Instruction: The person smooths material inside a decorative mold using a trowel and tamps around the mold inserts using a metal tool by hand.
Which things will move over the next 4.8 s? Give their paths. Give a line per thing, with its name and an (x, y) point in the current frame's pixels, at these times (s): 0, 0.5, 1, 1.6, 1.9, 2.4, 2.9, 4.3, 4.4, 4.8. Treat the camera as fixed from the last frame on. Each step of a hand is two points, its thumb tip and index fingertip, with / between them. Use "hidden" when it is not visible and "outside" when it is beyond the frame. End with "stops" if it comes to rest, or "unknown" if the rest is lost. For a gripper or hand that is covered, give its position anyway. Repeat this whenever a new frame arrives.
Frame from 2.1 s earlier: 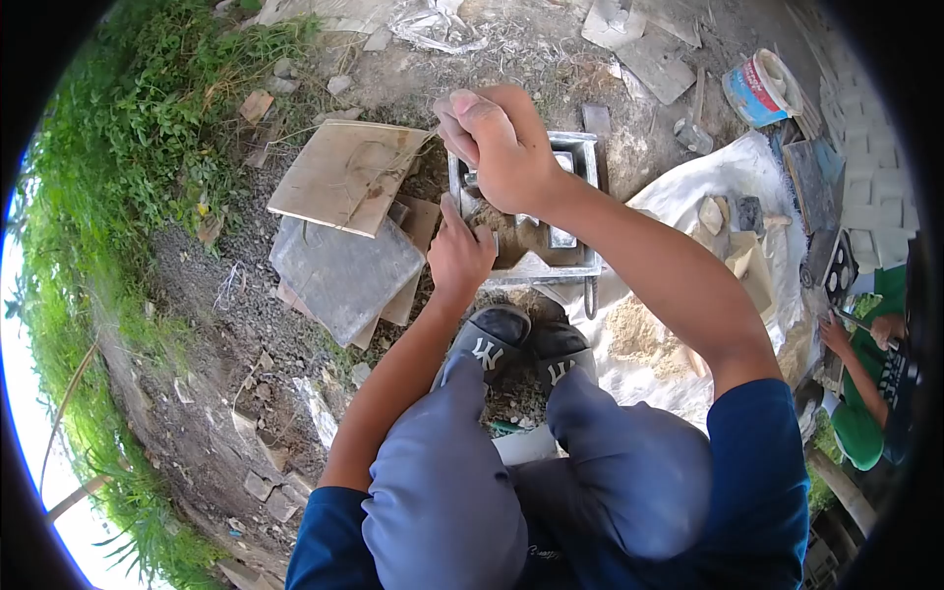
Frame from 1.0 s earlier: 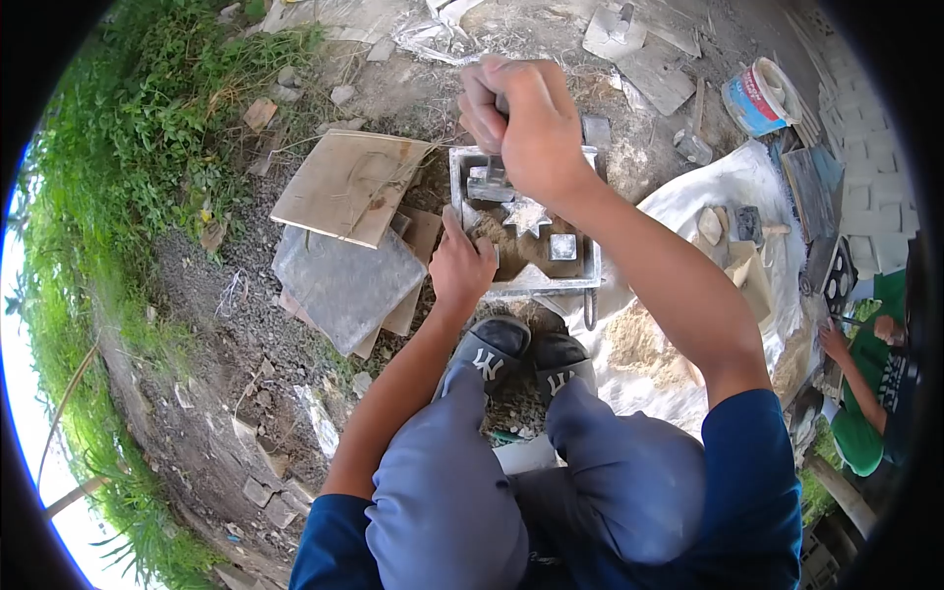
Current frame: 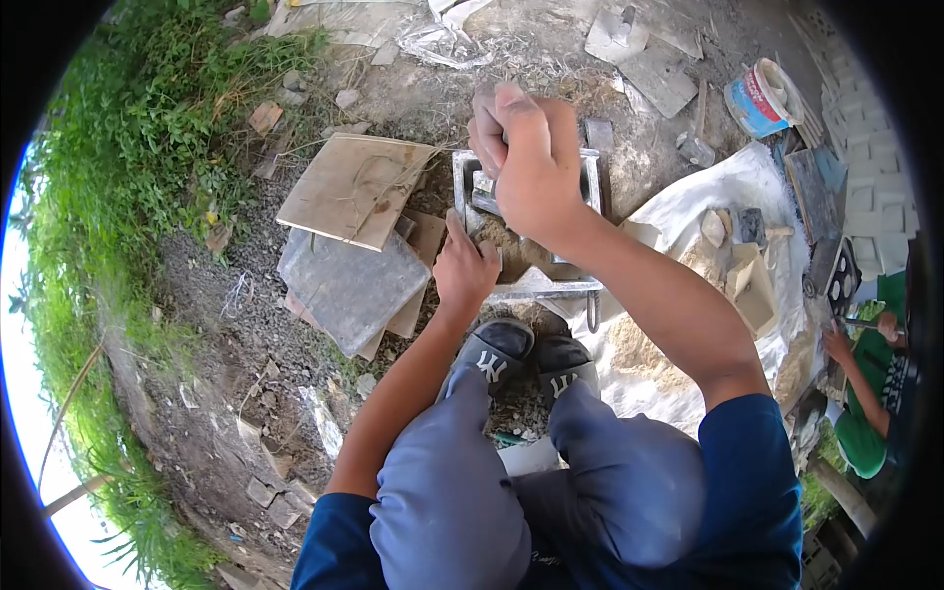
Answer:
metal tamping tool with flat head: (494, 184) (475, 186) (479, 195) (461, 193) (454, 193) (465, 182) (488, 153) (481, 209) (464, 204) (435, 227)
left hand: (482, 243)/(451, 214) (481, 245)/(451, 215) (482, 241)/(449, 210) (482, 245)/(449, 214) (483, 247)/(449, 216) (488, 247)/(448, 212) (473, 234)/(453, 210) (418, 234)/(447, 230) (414, 236)/(450, 228) (415, 237)/(455, 234)
right hand: (499, 90)/(512, 157) (426, 95)/(452, 152) (418, 77)/(444, 130) (427, 102)/(451, 162) (420, 102)/(445, 164) (420, 96)/(444, 154) (449, 99)/(457, 150) (483, 160)/(522, 215) (453, 151)/(497, 205) (434, 199)/(495, 228)

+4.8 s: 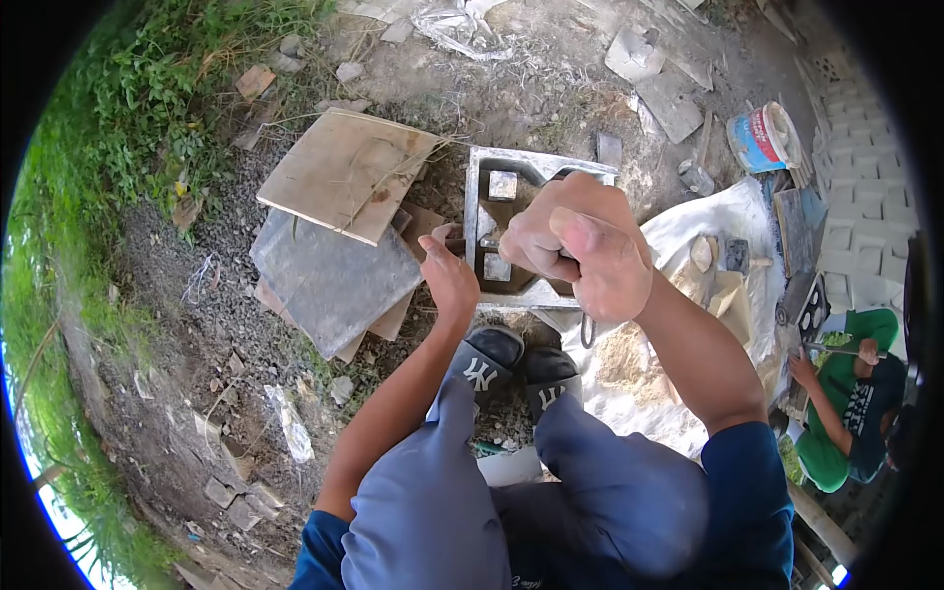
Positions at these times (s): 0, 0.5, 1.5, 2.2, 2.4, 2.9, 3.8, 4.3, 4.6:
metal tamping tool with flat head: (534, 248) (532, 243) (550, 215) (562, 201) (544, 208) (550, 217) (549, 206) (548, 206) (549, 197)
left hand: (424, 235)/(459, 235) (426, 234)/(458, 233) (433, 230)/(459, 226) (439, 229)/(458, 255) (441, 229)/(457, 256) (441, 229)/(457, 260) (439, 229)/(461, 251) (442, 228)/(460, 234) (445, 228)/(460, 252)
right hand: (569, 221)/(585, 256) (556, 190)/(582, 245) (610, 114)/(586, 179) (600, 73)/(601, 174) (562, 89)/(563, 172) (544, 122)/(552, 192) (553, 104)/(549, 172) (549, 116)/(548, 185) (531, 94)/(538, 163)

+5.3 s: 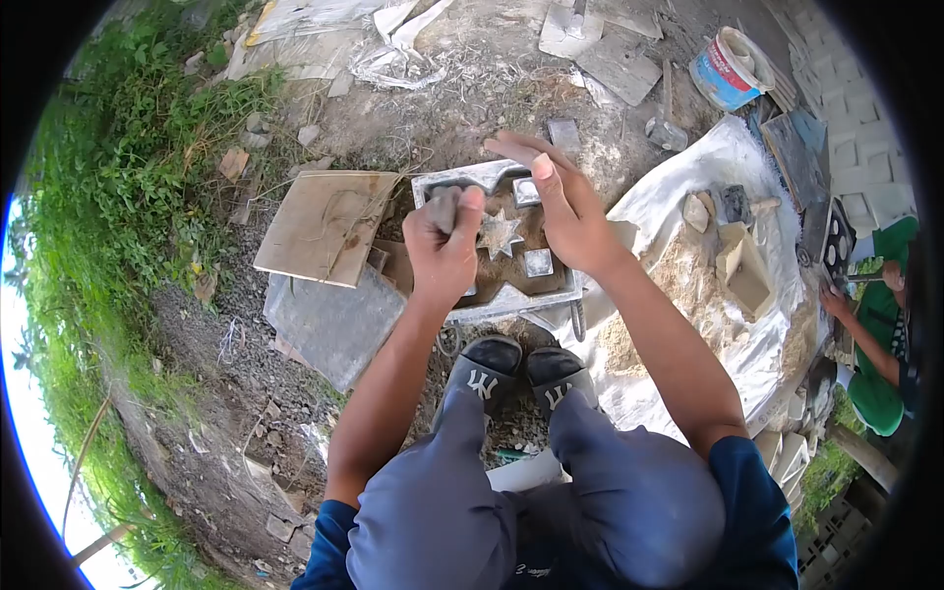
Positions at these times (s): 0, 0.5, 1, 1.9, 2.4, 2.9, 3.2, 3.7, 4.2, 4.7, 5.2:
metal tamping tool with flat head: (447, 215) (428, 198) (445, 187) (436, 252) (415, 266) (411, 255) (421, 244) (407, 242) (408, 248) (425, 238) (392, 276)
left hand: (472, 189)/(455, 233) (288, 239)/(410, 198) (360, 180)/(431, 182) (344, 295)/(418, 248) (320, 324)/(405, 274) (333, 290)/(414, 259) (377, 258)/(434, 233) (357, 277)/(427, 231) (348, 276)/(414, 247) (374, 269)/(430, 243) (293, 329)/(389, 278)
right hand: (542, 159)/(496, 149) (521, 260)/(525, 226) (524, 260)/(529, 227) (525, 259)/(525, 227) stops

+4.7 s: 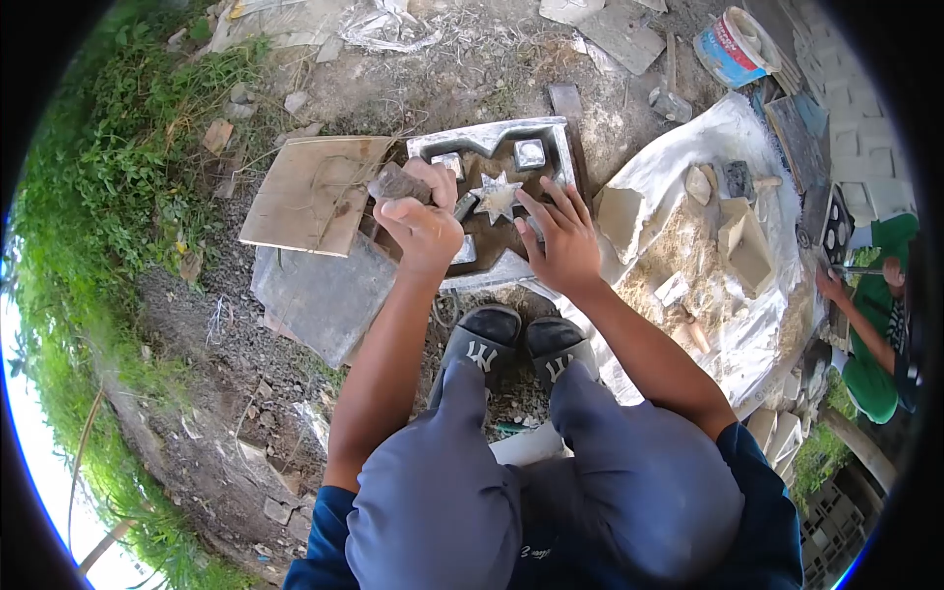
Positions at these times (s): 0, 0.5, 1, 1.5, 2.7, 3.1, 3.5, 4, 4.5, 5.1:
metal tamping tool with flat head: (429, 196) (393, 237) (437, 241) (427, 238) (416, 214) (412, 220) (457, 252) (437, 252) (374, 239) (550, 188)
left hand: (373, 230)/(432, 203) (280, 302)/(389, 241) (363, 286)/(443, 248) (315, 314)/(417, 253) (302, 249)/(412, 220) (278, 267)/(403, 227) (392, 317)/(464, 259) (351, 320)/(446, 260) (234, 341)/(380, 252) (267, 261)/(457, 139)
right hand: (524, 222)/(523, 191) (525, 223)/(525, 194) (526, 223)/(525, 193) (528, 223)/(524, 192) (528, 225)/(526, 195) (528, 224)/(526, 192) (529, 223)/(527, 191) (527, 221)/(525, 190) (527, 222)/(524, 192) (508, 225)/(499, 201)

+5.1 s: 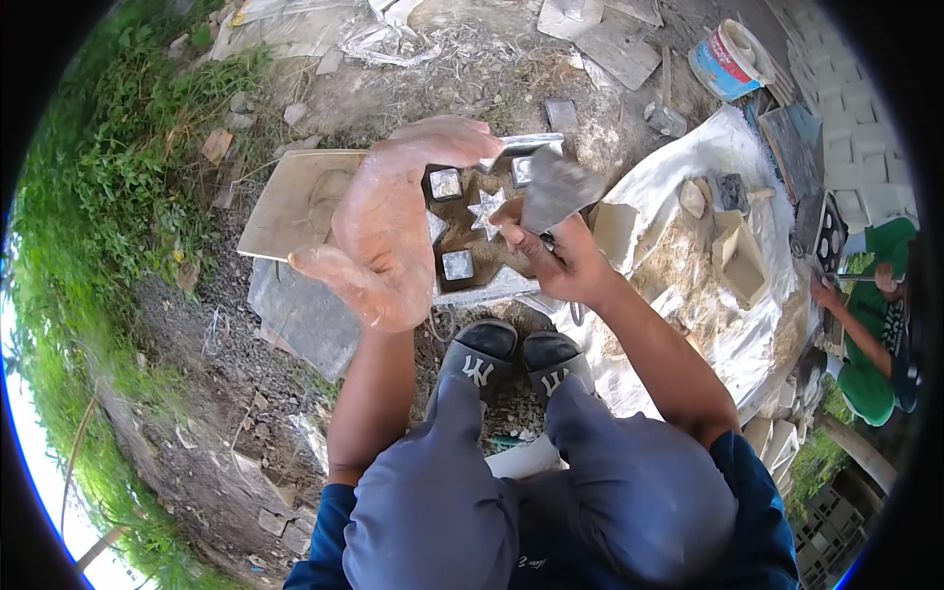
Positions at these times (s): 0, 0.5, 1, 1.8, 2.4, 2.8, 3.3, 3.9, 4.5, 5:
metal tamping tool with flat head: (549, 206) (551, 249) (546, 252) (500, 250) (488, 245) (501, 250) (480, 251) (474, 263) (455, 276) (452, 277)
left hand: (274, 279)/(463, 161) (429, 219)/(435, 188) unknown
right hand: (507, 242)/(499, 219) (526, 236)/(526, 257) (515, 230)/(529, 263) (443, 255)/(497, 261) (444, 273)/(479, 277) (452, 279)/(457, 272) (536, 239)/(504, 261) (512, 250)/(495, 270) (489, 280)/(481, 285) (474, 277)/(484, 287)

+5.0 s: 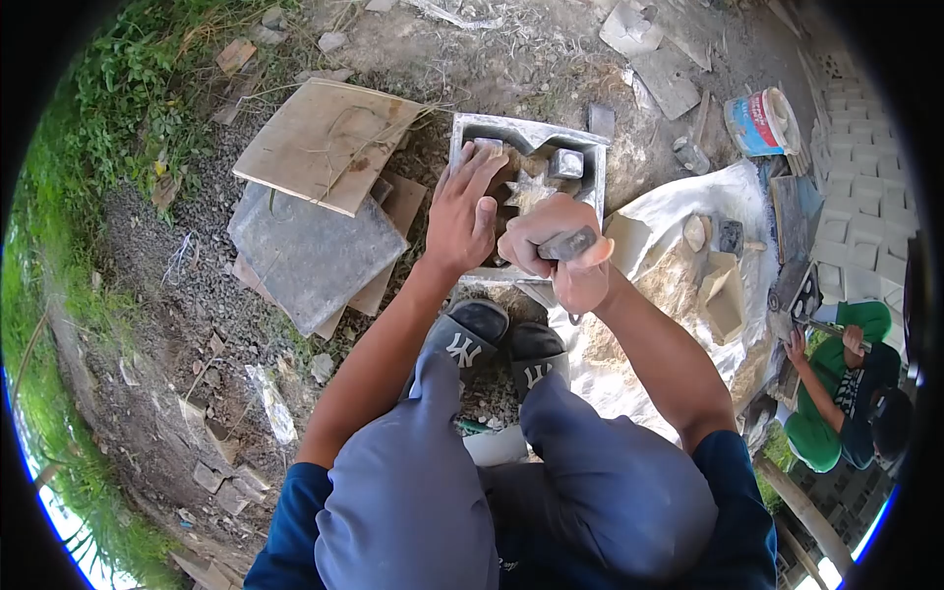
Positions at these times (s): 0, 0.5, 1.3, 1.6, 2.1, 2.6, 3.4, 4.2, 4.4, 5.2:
metal tamping tool with flat head: (549, 249) (601, 223) (574, 232) (560, 243) (564, 271) (647, 227) (592, 174) (512, 116) (598, 91) (554, 71)
right hand: (610, 257)/(557, 267) (723, 223)/(603, 244) (656, 240)/(574, 245) (639, 265)/(570, 264) (663, 306)/(575, 293) (802, 281)/(703, 233) (645, 97)/(606, 161) (454, 74)/(482, 118) outside/(598, 42) outside/(542, 24)

